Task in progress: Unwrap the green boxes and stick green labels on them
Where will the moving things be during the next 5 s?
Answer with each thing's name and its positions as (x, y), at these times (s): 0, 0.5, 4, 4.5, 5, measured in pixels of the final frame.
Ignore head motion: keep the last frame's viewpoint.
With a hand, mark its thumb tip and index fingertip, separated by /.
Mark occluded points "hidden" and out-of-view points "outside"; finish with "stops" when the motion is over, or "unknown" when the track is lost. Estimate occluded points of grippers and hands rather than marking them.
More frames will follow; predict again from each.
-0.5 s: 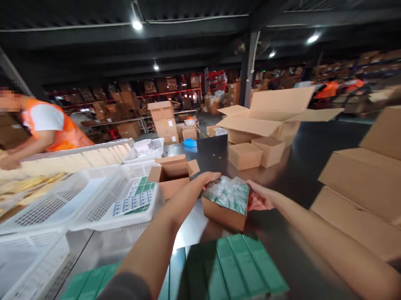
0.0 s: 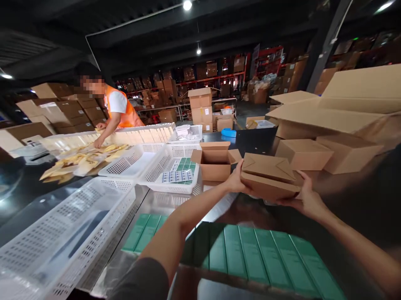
shallow brown cardboard box: (268, 178) (256, 167) (175, 151) stops
bundle of wrapped green boxes: (261, 188) (245, 185) stops
row of green boxes: (229, 250) (229, 250) (228, 247) (230, 281) (218, 269)
left hand: (255, 194)/(246, 162) (244, 183)/(234, 153) (146, 214)/(141, 223) (161, 235)/(159, 245) (176, 228)/(188, 217)
right hand: (276, 201)/(289, 174) (259, 186)/(274, 161) unknown

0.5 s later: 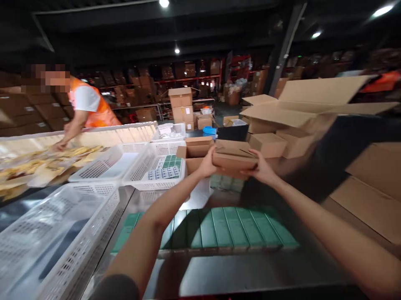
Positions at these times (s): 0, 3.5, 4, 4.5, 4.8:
shallow brown cardboard box: (234, 158) (161, 149) stops
row of green boxes: (210, 228) (216, 229) (219, 254) (211, 242) (211, 242)
left hand: (227, 171)/(217, 146) (134, 214)/(130, 224) (153, 230)/(152, 240) (171, 215)/(180, 207) (158, 196)/(165, 196)

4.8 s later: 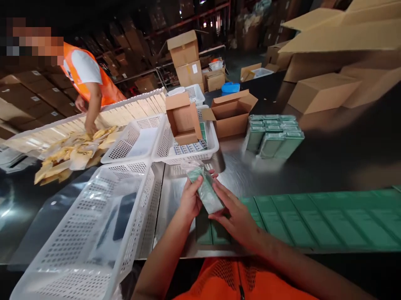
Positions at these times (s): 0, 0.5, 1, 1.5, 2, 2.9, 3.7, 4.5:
small green box: (207, 191) (202, 185) (208, 178) (202, 184) stops
small green box: hidden hidden hidden hidden hidden (187, 188) (207, 190) (213, 179)
clear plastic wrapper: (204, 187) (204, 194) (177, 184) (186, 183) hidden hidden hidden hidden
clear plastic wrapper: hidden hidden hidden hidden hidden (194, 187) (212, 204) (172, 200)
left hand: (206, 175)/(209, 172) (207, 202)/(205, 188) (171, 173)/(172, 184) (194, 181)/(189, 176) (187, 176)/(189, 176) (194, 184)/(197, 180) (208, 195)/(214, 200) (172, 180)/(167, 182)
right hand: (209, 213)/(211, 187) (205, 170)/(209, 157) (206, 165)/(208, 167) (200, 172)/(199, 171) (252, 134)/(248, 130) (198, 209)/(192, 181) (212, 182)/(214, 174) (218, 168)/(222, 165)

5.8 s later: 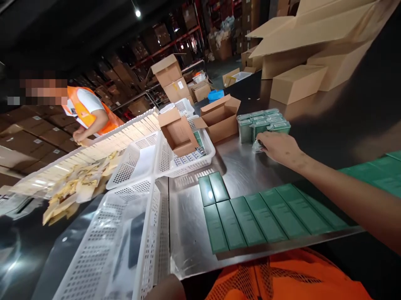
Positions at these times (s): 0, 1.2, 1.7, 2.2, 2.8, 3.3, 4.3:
small green box: (271, 136) (239, 169) (212, 198) (218, 194) (233, 188) (230, 186) (233, 189)
clear plastic wrapper: hidden hidden hidden (218, 222) (225, 214) (222, 211) (222, 225)
clear plastic wrapper: (262, 142) (235, 168) (210, 193) (216, 192) (231, 184) (228, 184) (237, 209)
right hand: (264, 148)/(260, 146) (250, 169)/(255, 162) (221, 219)/(216, 192) (226, 217)/(216, 201) (236, 203)/(230, 180) (237, 204)/(228, 186) (245, 201)/(242, 173)

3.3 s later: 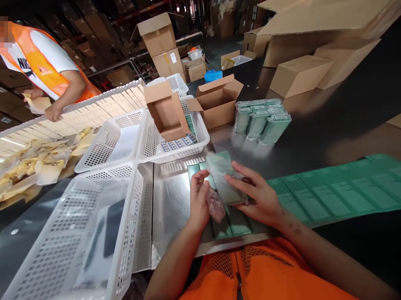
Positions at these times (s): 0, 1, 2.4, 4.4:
small green box: (226, 178) (229, 181) (220, 171) (220, 171)
clear plastic wrapper: (215, 205) (214, 220) hidden hidden
clear plastic wrapper: (224, 176) (232, 204) (199, 211) hidden
left hand: (207, 178)/(206, 173) (231, 192)/(229, 185) (206, 200)/(209, 197) (193, 174)/(200, 175)
right hand: (231, 197)/(226, 179) (245, 197)/(241, 165) (230, 150)/(233, 134) (216, 209)/(215, 189)

